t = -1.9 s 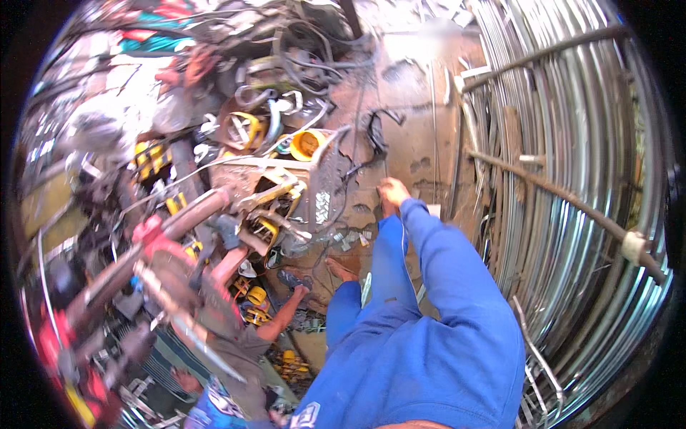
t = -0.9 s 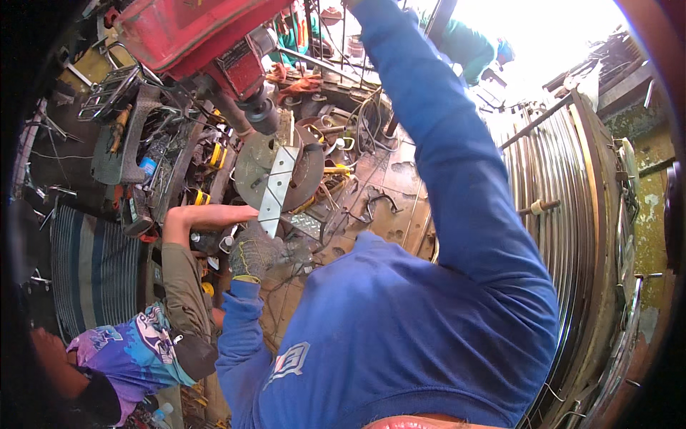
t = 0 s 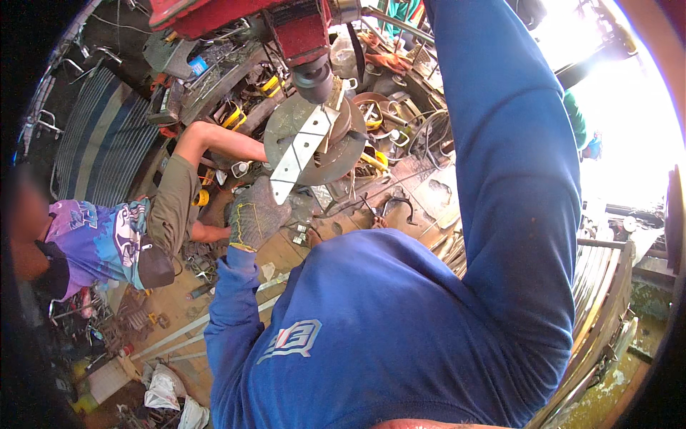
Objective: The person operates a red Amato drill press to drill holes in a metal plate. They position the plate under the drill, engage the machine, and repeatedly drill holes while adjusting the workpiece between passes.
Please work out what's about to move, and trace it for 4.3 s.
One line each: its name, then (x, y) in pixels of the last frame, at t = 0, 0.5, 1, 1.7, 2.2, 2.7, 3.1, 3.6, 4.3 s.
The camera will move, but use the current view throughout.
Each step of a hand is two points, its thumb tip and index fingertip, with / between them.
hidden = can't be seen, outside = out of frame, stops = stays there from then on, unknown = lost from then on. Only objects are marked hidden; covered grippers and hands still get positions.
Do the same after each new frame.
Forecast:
flat metal plate with holes: (302, 149) (320, 117) (331, 102) (343, 100) (342, 104) (350, 106) (351, 104) (338, 101) (346, 103)
small wooden block: (331, 109) (331, 109) (331, 109) (331, 109) (344, 133) (340, 140) stops
drill press feed handle: (401, 25) (401, 25) (401, 25) (401, 25) (401, 25) (401, 25) (416, 21) (401, 27) (406, 8)
left hand: (285, 208)/(271, 188) (303, 164)/(288, 144) (309, 142)/(297, 117) (322, 134)/(311, 110) (314, 140)/(309, 109) (323, 149)/(314, 122) (320, 146)/(310, 119) (304, 134)/(296, 124) (314, 134)/(307, 112)

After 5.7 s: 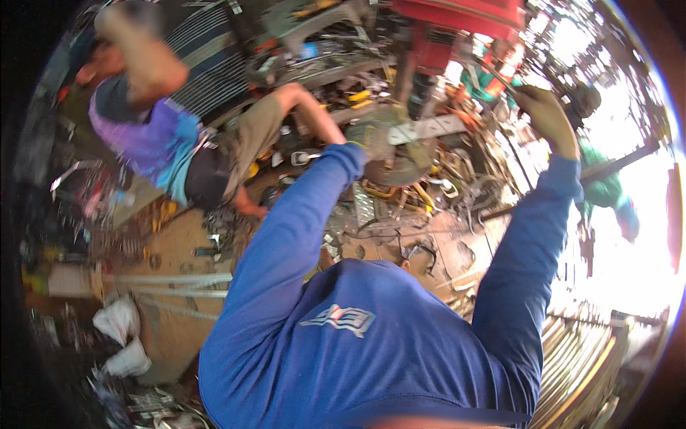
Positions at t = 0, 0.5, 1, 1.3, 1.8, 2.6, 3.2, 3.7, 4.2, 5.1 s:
drill press feed handle: (504, 83) (497, 79) (496, 79) (492, 77) (492, 78) (489, 75) (498, 77) (502, 65) stops
left hand: (392, 148)/(389, 134) (393, 145)/(399, 118) (384, 142)/(385, 132) (377, 144)/(385, 121) (382, 143)/(381, 124) (376, 139)/(385, 121) (389, 147)/(386, 131) (388, 149)/(386, 133) (388, 149)/(386, 132) (386, 153)/(389, 127)
right hand: (512, 92)/(510, 87) (510, 92)/(507, 93) (506, 90)/(505, 92) (501, 87)/(498, 96) (500, 88)/(496, 96) (501, 91)/(496, 84) (512, 93)/(506, 78) (526, 77)/(514, 64) (523, 81)/(510, 66) (519, 84)/(506, 69)

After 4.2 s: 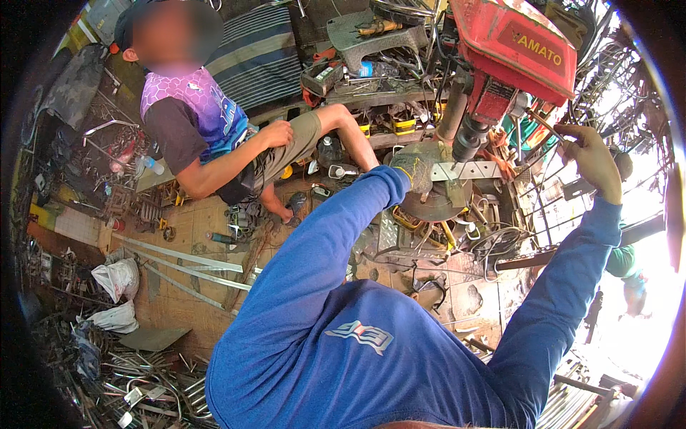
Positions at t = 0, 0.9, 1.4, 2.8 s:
left hand: (426, 183)/(426, 166) (423, 186)/(430, 161) (424, 180)/(426, 166) (441, 190)/(441, 177)
right hand: (566, 144)/(557, 126) (562, 146)/(553, 129) (564, 144)/(559, 124) (466, 87)/(470, 59)

